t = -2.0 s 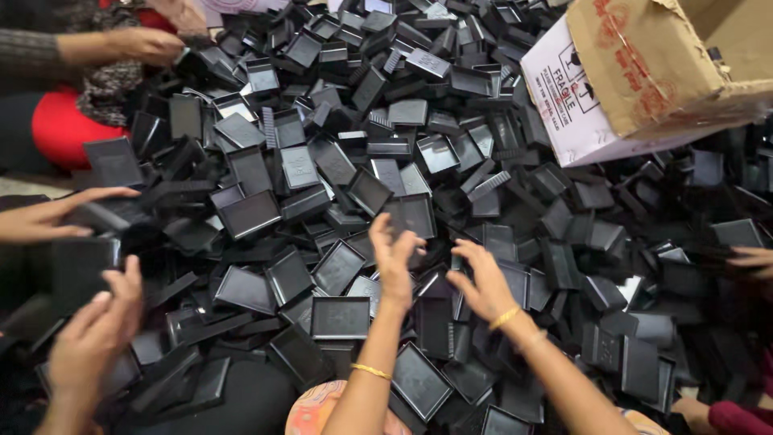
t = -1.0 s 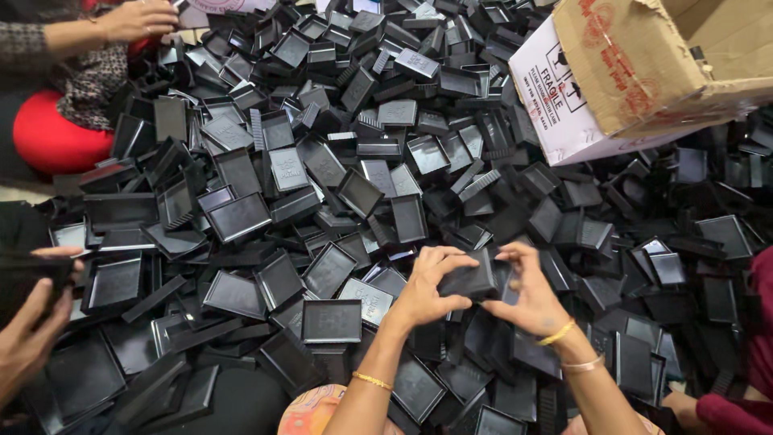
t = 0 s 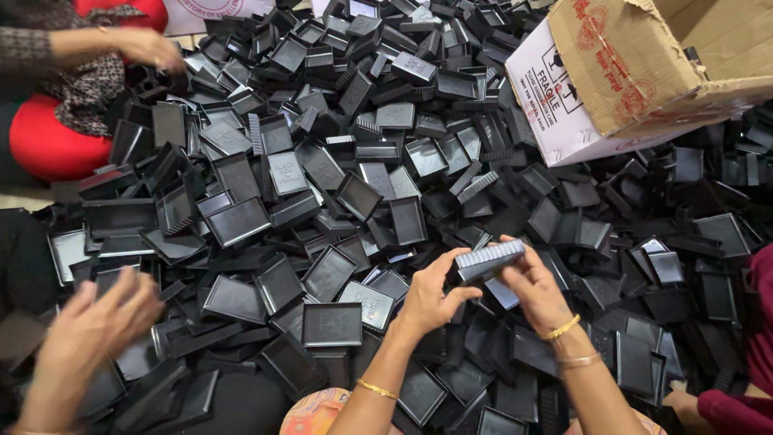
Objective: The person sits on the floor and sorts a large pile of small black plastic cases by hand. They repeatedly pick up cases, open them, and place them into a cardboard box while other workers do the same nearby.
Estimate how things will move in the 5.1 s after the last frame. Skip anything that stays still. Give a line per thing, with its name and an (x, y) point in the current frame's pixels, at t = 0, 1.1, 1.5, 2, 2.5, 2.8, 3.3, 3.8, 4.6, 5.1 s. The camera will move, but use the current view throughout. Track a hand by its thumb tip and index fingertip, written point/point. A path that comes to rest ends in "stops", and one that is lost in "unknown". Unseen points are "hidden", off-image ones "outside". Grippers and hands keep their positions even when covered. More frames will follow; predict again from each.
black plastic case: (408, 220) (408, 220) (403, 221) (389, 233) (365, 228) (465, 277) (488, 281) (624, 116) hidden hidden
left hand: (480, 292)/(464, 249) (423, 251)/(419, 235) (426, 255)/(414, 236) (381, 240)/(376, 221) (345, 231)/(368, 208) (464, 305)/(469, 267) (483, 317)/(484, 269) (429, 256)/(412, 225) (439, 266)/(412, 236) (457, 298)/(463, 261)
right hand: (507, 274)/(506, 242) (530, 157)/(547, 139) (447, 257)/(452, 244) (438, 243)/(445, 228) (440, 270)/(455, 265) (492, 306)/(514, 247) (516, 288)/(528, 244) (619, 165)/(635, 157) (451, 278)/(452, 273) (497, 319)/(508, 299)

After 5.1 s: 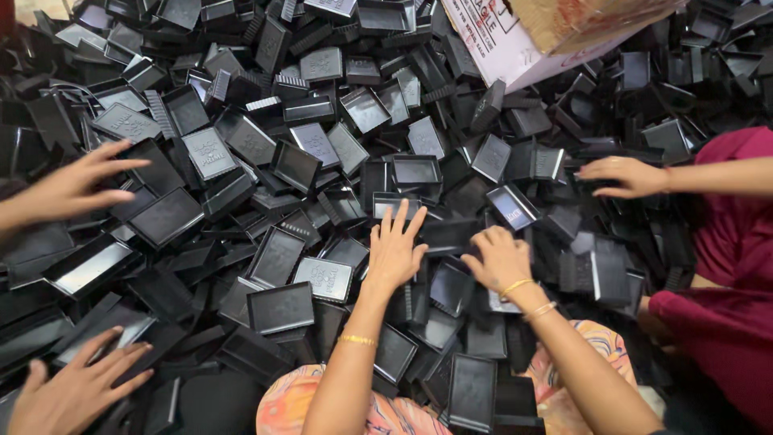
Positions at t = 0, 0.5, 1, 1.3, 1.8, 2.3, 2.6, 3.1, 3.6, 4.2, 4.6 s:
black plastic case: hidden hidden (399, 275) (393, 308) (465, 363) (471, 345) (501, 309) (493, 200) hidden hidden hidden
left hand: (423, 249)/(422, 211) (412, 254)/(396, 246) (391, 260)/(383, 232) (425, 335)/(382, 269) (488, 408)/(481, 348) (499, 396)/(494, 343) (479, 361)/(482, 325) (409, 293)/(387, 257) (376, 279)/(367, 261) (371, 285)/(328, 245) (371, 273)/(335, 241)
right hand: (466, 261)/(474, 239) (522, 278)/(521, 247) (466, 241)/(479, 220) (465, 286)/(488, 226) (472, 381)/(476, 307) (478, 375)/(487, 300) (496, 329)/(505, 269) (533, 211)/(541, 196) (437, 248)/(425, 209) (408, 262)/(398, 233) (463, 199)/(460, 191)

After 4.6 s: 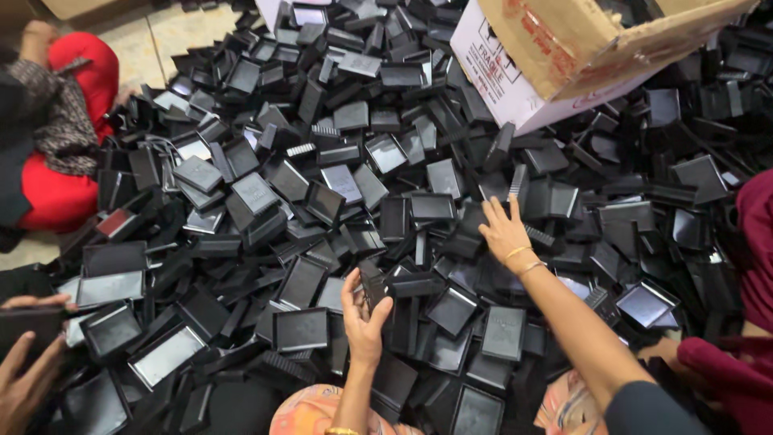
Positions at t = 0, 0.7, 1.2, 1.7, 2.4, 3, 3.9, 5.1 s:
black plastic case: (373, 288) (463, 334) (478, 331) (553, 145) hidden hidden hidden hidden
black plastic case: hidden hidden hidden hidden hidden (462, 282) (450, 337) (476, 322)
left hand: (390, 301)/(359, 270) (461, 370)/(456, 325) (474, 387)/(464, 323) (415, 309)/(400, 282) (410, 291)/(406, 281) (460, 302)/(452, 280) (480, 302)/(441, 278) (493, 358)/(474, 315)
right hand: (486, 233)/(483, 225) (480, 370)/(501, 289) (498, 319)/(500, 285) (563, 164)/(566, 149) (458, 246)/(465, 234) (479, 300)/(481, 284) (438, 388)/(441, 306) (535, 314)/(476, 283)

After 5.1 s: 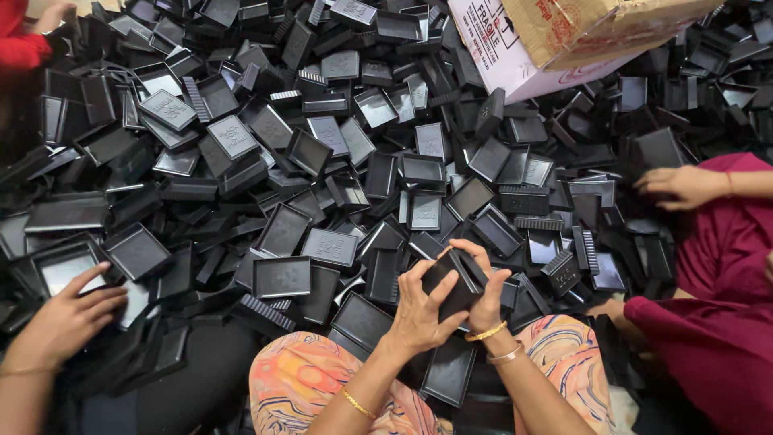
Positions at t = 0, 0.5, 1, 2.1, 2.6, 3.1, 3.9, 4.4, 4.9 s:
black plastic case: (454, 280) (458, 278) (574, 66) hidden hidden hidden hidden hidden hidden
black plastic case: hidden hidden hidden (428, 267) (342, 229) (357, 218) (392, 222) (415, 229) (440, 221)
left hand: (466, 315)/(454, 272) (465, 316)/(447, 273) (408, 259)/(386, 232) (424, 254)/(429, 244) (333, 215)/(327, 211) (357, 214)/(345, 206) (393, 227)/(380, 207) (424, 250)/(411, 220) (421, 244)/(416, 214)
right hand: (511, 272)/(456, 244) (513, 250)/(464, 238) (588, 107)/(600, 91) (454, 245)/(440, 231) (403, 204)/(414, 197) (397, 232)/(400, 213) (424, 238)/(430, 200) (429, 249)/(438, 203) (458, 219)/(455, 197)

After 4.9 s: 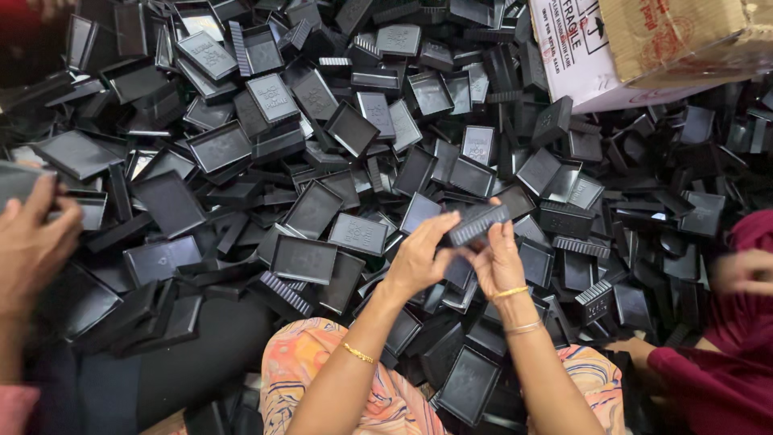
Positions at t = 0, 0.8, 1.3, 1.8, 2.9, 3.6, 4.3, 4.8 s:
black plastic case: (420, 215) (423, 219) (424, 216) (485, 248) hidden hidden hidden hidden
black plastic case: hidden hidden hidden hidden hidden (459, 223) (489, 256) (481, 253)
left hand: (453, 246)/(455, 214) (426, 226)/(419, 202) (423, 244)/(409, 216) (462, 276)/(475, 242) (429, 225)/(417, 200) (401, 215)/(395, 208) (436, 240)/(418, 203) (475, 288)/(477, 235)
right hand: (495, 227)/(493, 202) (470, 200)/(478, 169) (463, 224)/(473, 212) (497, 277)/(522, 213) (614, 105)/(619, 97) (462, 253)/(471, 230) (498, 284)/(525, 228) (500, 272)/(535, 218)

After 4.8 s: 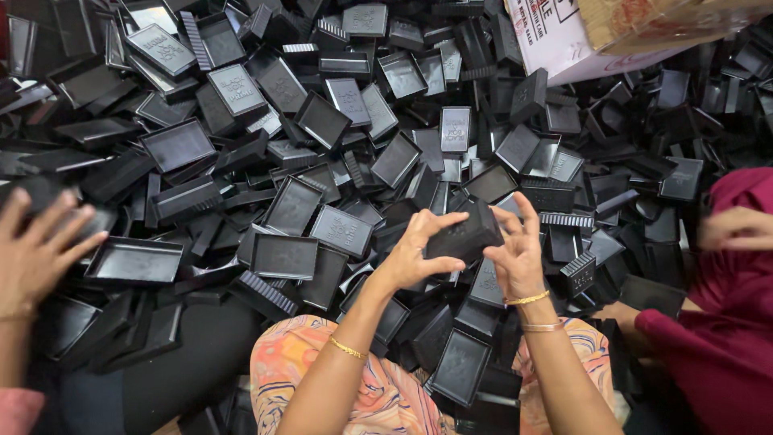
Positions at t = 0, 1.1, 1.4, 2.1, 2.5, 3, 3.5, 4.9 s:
black plastic case: hidden hidden (430, 215) (469, 222) (473, 233) (558, 108) hidden hidden
left hand: (461, 270)/(460, 217) (430, 239)/(416, 230) (425, 230)/(407, 224) (458, 248)/(450, 223) (472, 270)/(468, 222) (424, 212)/(410, 189) (390, 200)/(384, 189) (446, 263)/(452, 226)
right hand: (485, 252)/(517, 195) (502, 168)/(516, 148) (462, 237)/(469, 220) (490, 224)/(491, 193) (489, 231)/(491, 195) (579, 125)/(589, 136) (394, 199)/(418, 190) (468, 258)/(486, 201)

